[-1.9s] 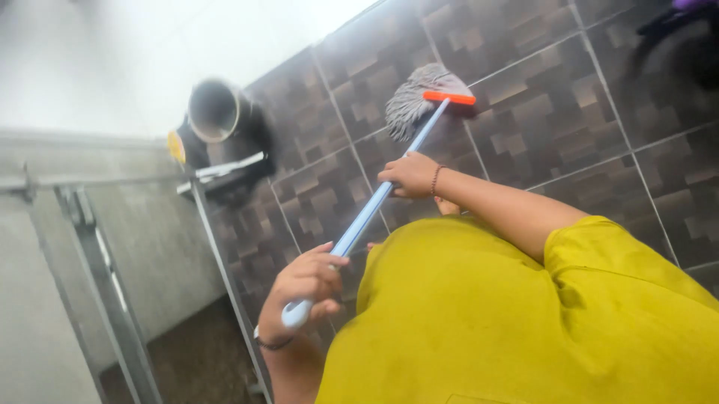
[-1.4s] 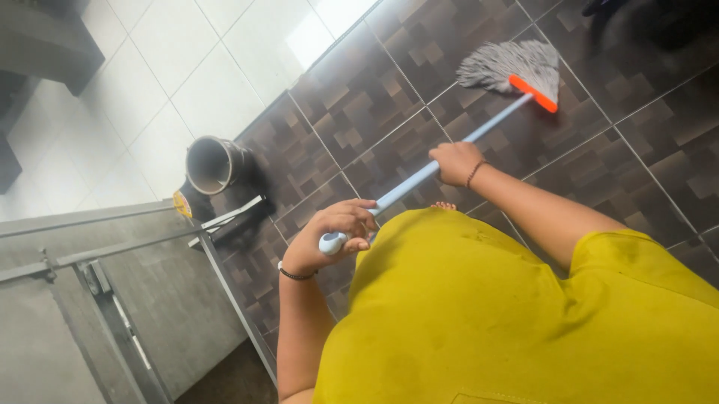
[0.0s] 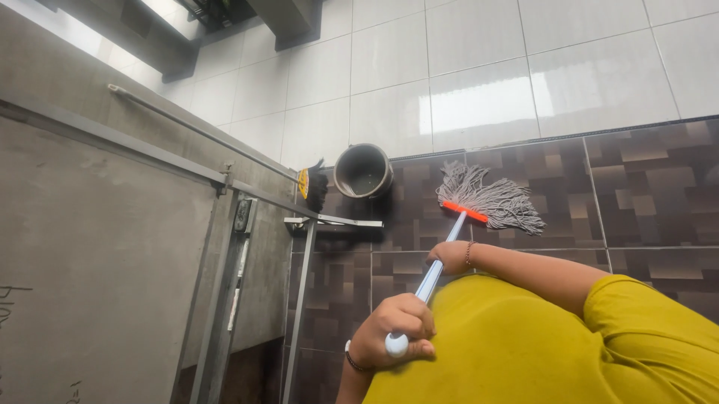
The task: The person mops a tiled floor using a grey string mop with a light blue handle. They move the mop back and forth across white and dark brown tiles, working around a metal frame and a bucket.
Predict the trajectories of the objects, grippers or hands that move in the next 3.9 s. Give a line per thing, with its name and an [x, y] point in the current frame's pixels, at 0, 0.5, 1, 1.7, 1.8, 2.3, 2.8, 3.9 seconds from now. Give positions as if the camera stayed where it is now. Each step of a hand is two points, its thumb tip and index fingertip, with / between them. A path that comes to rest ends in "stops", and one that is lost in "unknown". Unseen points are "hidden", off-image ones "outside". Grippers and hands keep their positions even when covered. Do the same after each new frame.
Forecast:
grey string mop with light blue handle: [455, 230] [467, 180] [508, 73] [523, 15] [517, 23] [489, 90] [494, 65] outside
left hand: [435, 351]/[417, 345] [446, 271]/[437, 282] [505, 151]/[494, 165] [506, 93]/[503, 98] [489, 100]/[486, 113] [478, 164]/[462, 182] [495, 78]/[480, 107] [541, 11]/outside
right hand: [438, 273]/[436, 274] [477, 226]/[466, 206] [660, 279]/[668, 283] [659, 169]/[659, 174] [632, 174]/[632, 178] [462, 181]/[447, 167] [456, 138]/[473, 138] outside

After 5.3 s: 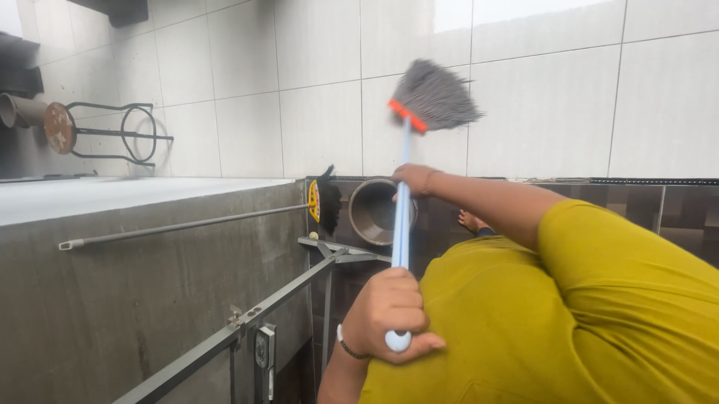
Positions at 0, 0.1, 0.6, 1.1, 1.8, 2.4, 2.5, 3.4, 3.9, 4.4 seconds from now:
grey string mop with light blue handle: [404, 159] [394, 162] [581, 145] outside [660, 218] outside outside outside outside outside
left hand: [447, 342]/[412, 332] [450, 338]/[412, 335] [506, 335]/[482, 341] outside outside/[553, 398] [703, 266]/[674, 269] outside outside outside outside
right hand: [392, 202]/[399, 189] [387, 202]/[387, 197] [493, 201]/[489, 194] outside [526, 250]/[529, 249] [645, 182]/[640, 149] [702, 174]/[706, 122] [691, 114]/[711, 112] [661, 243]/[664, 241] outside

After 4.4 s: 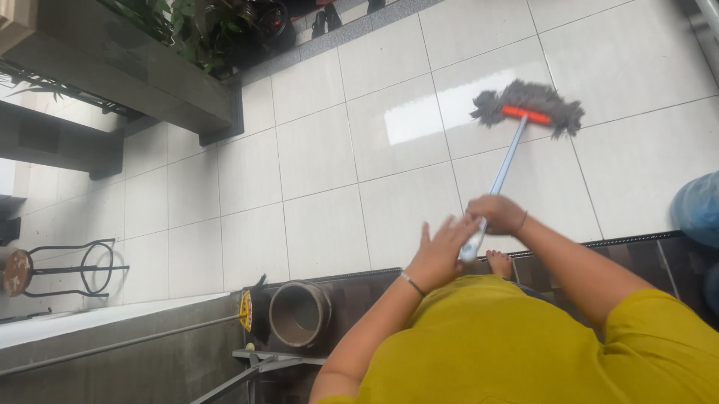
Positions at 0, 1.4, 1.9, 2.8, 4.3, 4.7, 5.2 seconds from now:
grey string mop with light blue handle: [509, 157] [536, 151] [525, 53] [445, 197] [360, 74] [402, 42] [522, 54]
left hand: [466, 264]/[482, 221] [555, 258]/[571, 245] [491, 225]/[477, 182] [415, 290]/[407, 295] [416, 118]/[404, 128] [432, 102]/[418, 105] [452, 114]/[448, 120]
right hand: [468, 224]/[473, 219] [511, 220]/[518, 223] [508, 130]/[512, 119] [419, 245]/[422, 237] [379, 135]/[380, 131] [404, 103]/[406, 100] [489, 119]/[491, 117]

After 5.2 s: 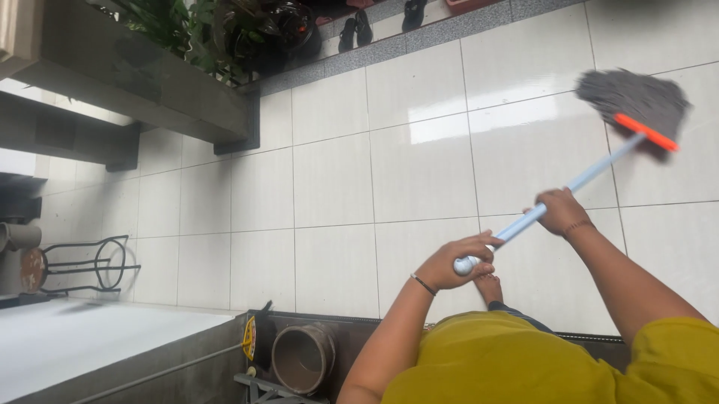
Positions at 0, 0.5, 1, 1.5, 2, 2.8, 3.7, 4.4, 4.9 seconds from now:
grey string mop with light blue handle: [590, 174] [464, 237] [313, 285] [343, 369] [572, 368] outside outside outside outside
left hand: [496, 268]/[489, 266] [382, 326]/[381, 325] outside outside outside outside outside outside outside
right hand: [532, 213]/[534, 209] [430, 245]/[445, 247] [330, 312]/[337, 298] [345, 377]/[340, 373] [521, 347]/[512, 335] [428, 393]/[423, 385] outside outside outside

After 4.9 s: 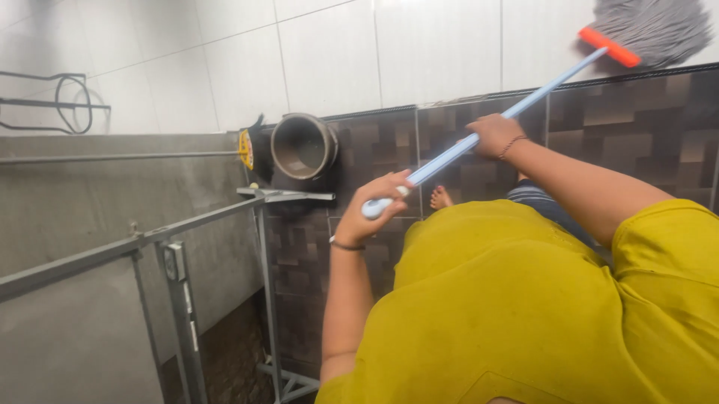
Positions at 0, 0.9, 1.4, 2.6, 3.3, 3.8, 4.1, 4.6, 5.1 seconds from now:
grey string mop with light blue handle: [534, 98] [434, 218] [626, 231] [333, 310] [493, 352] [569, 352] [458, 358] [294, 399] [315, 400]
left hand: [408, 204]/[402, 207] [335, 403]/[334, 381] [533, 321]/[517, 322] outside outside outside outside outside outside
right hand: [480, 143]/[468, 135] [400, 245]/[399, 245] [568, 224]/[544, 209] [356, 308]/[355, 298] [488, 320]/[472, 301] [546, 313]/[540, 293] [469, 330]/[458, 311] [319, 397]/[323, 385] [331, 403]/[336, 383]

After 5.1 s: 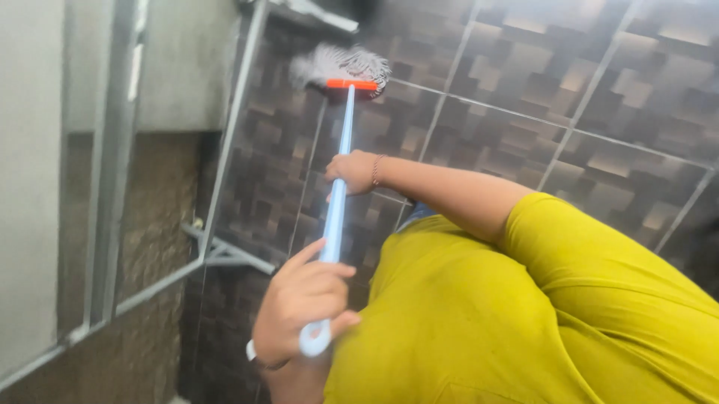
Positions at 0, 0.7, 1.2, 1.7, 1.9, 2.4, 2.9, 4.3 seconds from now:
grey string mop with light blue handle: [345, 140] outside [664, 192] [549, 210] [581, 191] outside outside [688, 313]
left hand: [355, 313]/[335, 320] [617, 273]/[591, 257] [529, 281]/[513, 259] [415, 316]/[399, 294] [446, 280]/[426, 271] [667, 206]/[640, 191] [650, 236]/[631, 213] [574, 351]/[562, 334]
right hand: [328, 201]/[336, 188] [587, 159]/[575, 155] [559, 189]/[550, 176] [456, 194]/[460, 202] [472, 176]/[477, 187] [618, 105]/[622, 101] [634, 131]/[639, 138] [584, 258]/[584, 262]

